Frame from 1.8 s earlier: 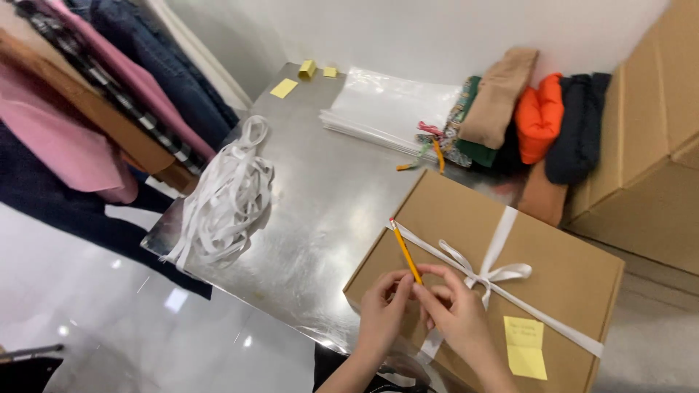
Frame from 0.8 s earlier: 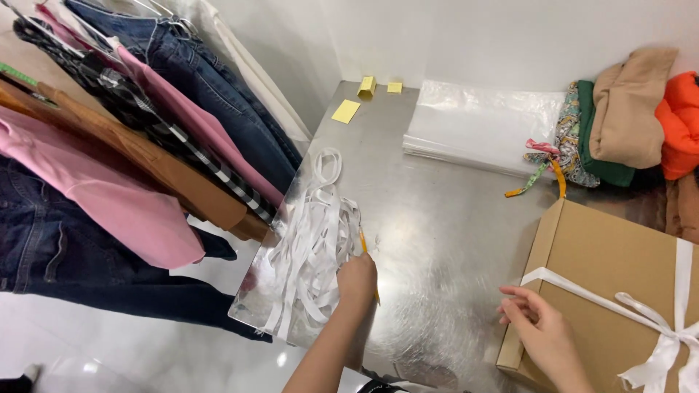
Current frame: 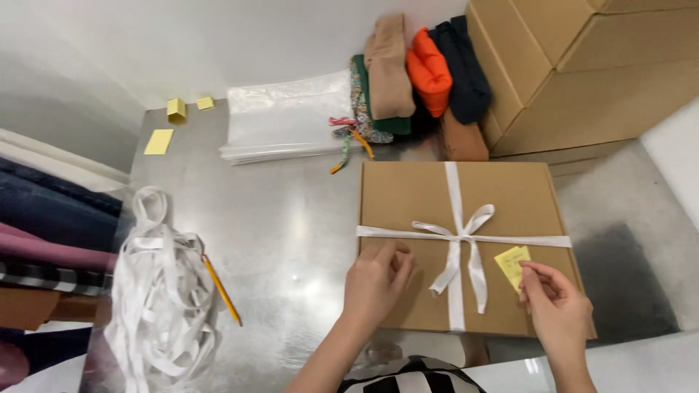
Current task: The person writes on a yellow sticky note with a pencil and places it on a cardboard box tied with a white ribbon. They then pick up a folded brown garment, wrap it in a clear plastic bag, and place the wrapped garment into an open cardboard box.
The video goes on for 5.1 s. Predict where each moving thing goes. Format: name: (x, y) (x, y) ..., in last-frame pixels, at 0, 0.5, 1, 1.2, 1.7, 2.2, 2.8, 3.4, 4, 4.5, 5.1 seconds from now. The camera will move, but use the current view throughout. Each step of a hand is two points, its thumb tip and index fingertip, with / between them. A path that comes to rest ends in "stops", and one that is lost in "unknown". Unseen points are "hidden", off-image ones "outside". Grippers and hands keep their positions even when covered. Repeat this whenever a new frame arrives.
yellow sticky note with handwriting: (514, 263) (531, 261) (547, 262) (556, 253) (592, 254) (583, 240) (609, 234) (608, 233) (624, 237) (619, 238) outside
yellow sticky note pad: (516, 273) (525, 278) (531, 279) (534, 259) (556, 260) (542, 250) (554, 243) (536, 261) (544, 258) (538, 263) (505, 256)
left hand: (409, 260)/(406, 256) (503, 275)/(488, 252) (511, 266)/(513, 256) (520, 260)/(522, 249) (564, 283)/(574, 240) (537, 257)/(543, 246) (547, 252)/(558, 240) (534, 243)/(542, 230) (544, 244)/(552, 236) (542, 242)/(546, 242) (524, 236)/(513, 225)
right hand: (527, 270)/(520, 266) (563, 279)/(534, 277) (557, 277)/(532, 275) (556, 268)/(536, 263) (563, 249)/(552, 248) (567, 251)/(556, 240) (577, 246)/(581, 215) (581, 261)/(592, 260) (583, 264)/(595, 273) (588, 273)/(596, 281) (621, 276)/(633, 276)

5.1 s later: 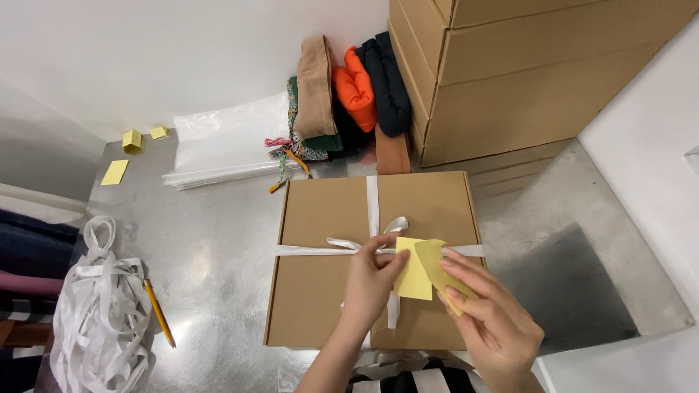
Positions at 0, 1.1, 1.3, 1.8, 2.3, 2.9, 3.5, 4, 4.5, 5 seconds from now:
yellow sticky note with handwriting: (439, 267) (439, 266) (439, 264) (420, 264) (399, 195) (395, 199) stops
yellow sticky note pad: (413, 270) (436, 282) (436, 282) (436, 282) (436, 282) (436, 282) (436, 282) (436, 282) (436, 282) (442, 276)
left hand: (406, 252)/(402, 240) (421, 265)/(420, 248) (435, 275)/(412, 234) (406, 268)/(397, 241) (381, 226)/(373, 224) (373, 215)/(367, 216) (381, 220)/(379, 197) (387, 225)/(392, 201) (397, 220)/(400, 203) (433, 300)/(415, 275)
right hand: (439, 295)/(444, 295) (461, 269)/(454, 246) (448, 265)/(453, 240) (432, 255)/(429, 255) (407, 190)/(412, 189) (403, 193)/(406, 192) (394, 191)/(398, 192) (392, 188)/(406, 184) (399, 175)/(408, 174) (458, 272)/(458, 269)

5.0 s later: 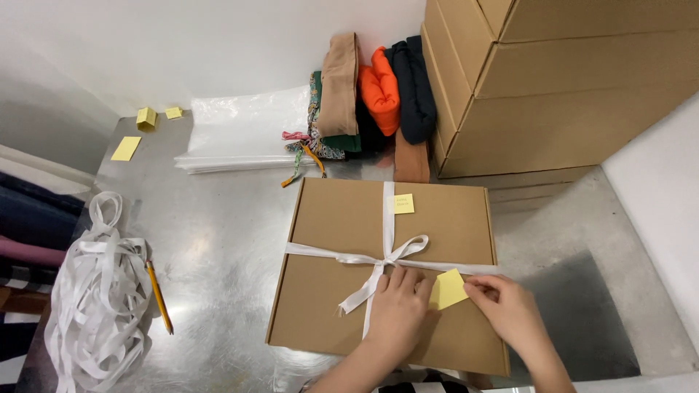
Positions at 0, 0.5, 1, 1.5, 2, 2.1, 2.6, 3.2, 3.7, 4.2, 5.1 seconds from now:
yellow sticky note pad: (449, 289) (445, 284) (223, 278) (175, 285) stops
cardboard box tied with white ribbon: (388, 265) (388, 265) (388, 265) (388, 265) (388, 265) (382, 257) (367, 267) (502, 348) (630, 350) outside (372, 250)
left hand: (438, 313)/(423, 287) (446, 304)/(426, 274) (210, 298)/(215, 298) (155, 310)/(166, 309) (248, 272)/(261, 270) (278, 276)/(285, 269) (274, 284)/(285, 265) (379, 296)/(381, 254) (452, 271)/(448, 255) (501, 234)/(473, 209) (419, 240)/(426, 230)
right hand: (467, 288)/(466, 284) (467, 284)/(468, 267) (286, 285)/(285, 268) (263, 297)/(263, 286) (459, 277)/(460, 268) (482, 297)/(496, 283) (483, 360)/(475, 353) outside outside outside (562, 298)/(602, 273)

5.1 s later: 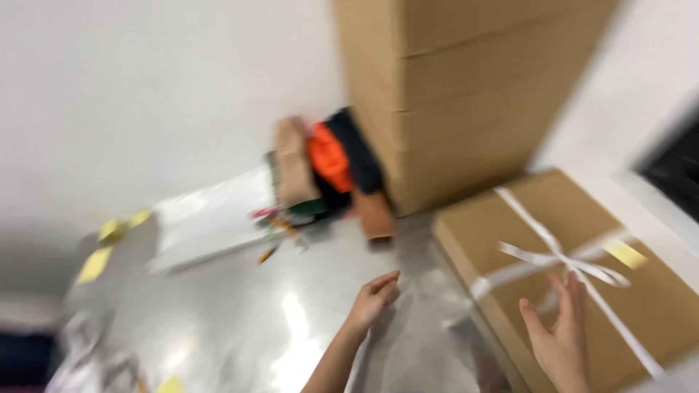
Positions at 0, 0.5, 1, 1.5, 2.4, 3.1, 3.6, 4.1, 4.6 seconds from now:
clear plastic bag: hidden hidden hidden (156, 228) (273, 338) (299, 380) (250, 308) (230, 316) (250, 313)
left hand: (393, 285)/(398, 274) (208, 366)/(221, 351) (139, 364)/(155, 352) (102, 343)/(123, 330) (231, 388)/(241, 356) (245, 353)/(236, 343) outside outside outside
right hand: (525, 305)/(547, 273) (297, 290)/(293, 276) (195, 261)/(196, 253) (165, 266)/(163, 255) (250, 355)/(265, 359) (295, 391)/outside (255, 195)/(247, 184) (230, 272)/(223, 254) (370, 332)/(371, 335)

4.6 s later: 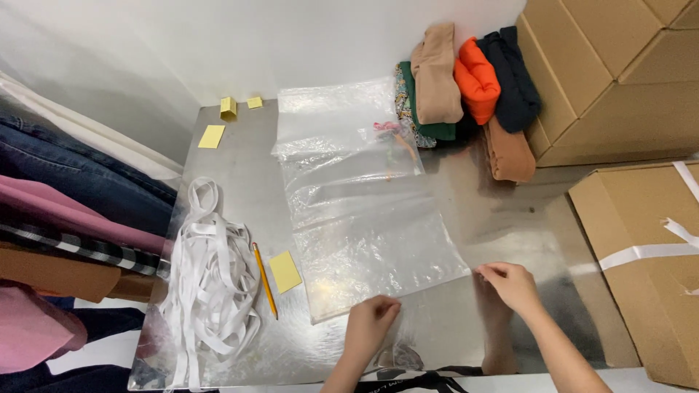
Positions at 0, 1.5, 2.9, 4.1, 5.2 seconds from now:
clear plastic bag: (366, 218) (370, 220) (388, 219) (373, 181) (358, 170)
left hand: (398, 307)/(400, 305) (331, 322)/(323, 320) (324, 264)/(356, 233) (325, 248)/(350, 246) (345, 245)/(354, 222)
right hand: (482, 268)/(478, 271) (475, 269)/(471, 275) (355, 232)/(359, 240) (347, 156)/(336, 98) (429, 96)/(443, 108)

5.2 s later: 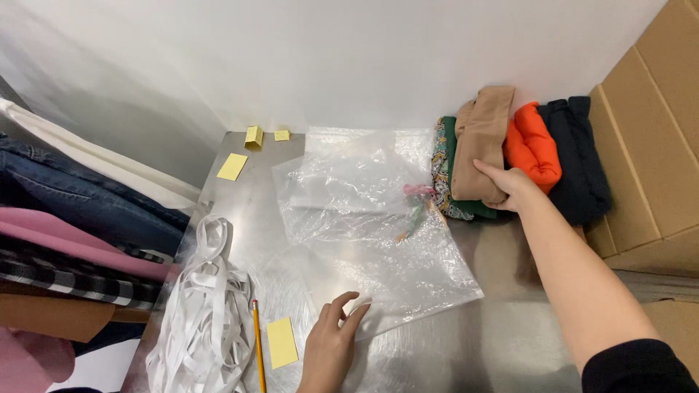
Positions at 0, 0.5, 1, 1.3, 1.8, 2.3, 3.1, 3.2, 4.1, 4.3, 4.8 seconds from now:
clear plastic bag: (377, 240) (377, 241) (378, 255) (380, 256) (377, 270) (398, 298) (415, 350) (408, 342) (393, 347) (394, 337) (396, 322)
folded tan garment: (482, 145) (511, 157) (527, 362) (539, 370) (532, 378) outside (436, 350) (431, 335) (410, 354) (412, 347) (411, 332)
left hand: (349, 327)/(363, 304) (340, 335)/(368, 306) (356, 356)/(380, 335) (371, 361)/(384, 337) (367, 351)/(385, 333) (363, 378)/(406, 331) outside outside outside outside/(352, 383) outside
right hand: (472, 161)/(486, 172) (517, 189)/(522, 167) outside/(572, 385) (522, 386)/(562, 313) (530, 382)/(550, 316) outside/(535, 368) (447, 343)/(477, 291) (436, 331)/(469, 287) (405, 351)/(443, 310) (433, 358)/(428, 326) (426, 322)/(398, 313)

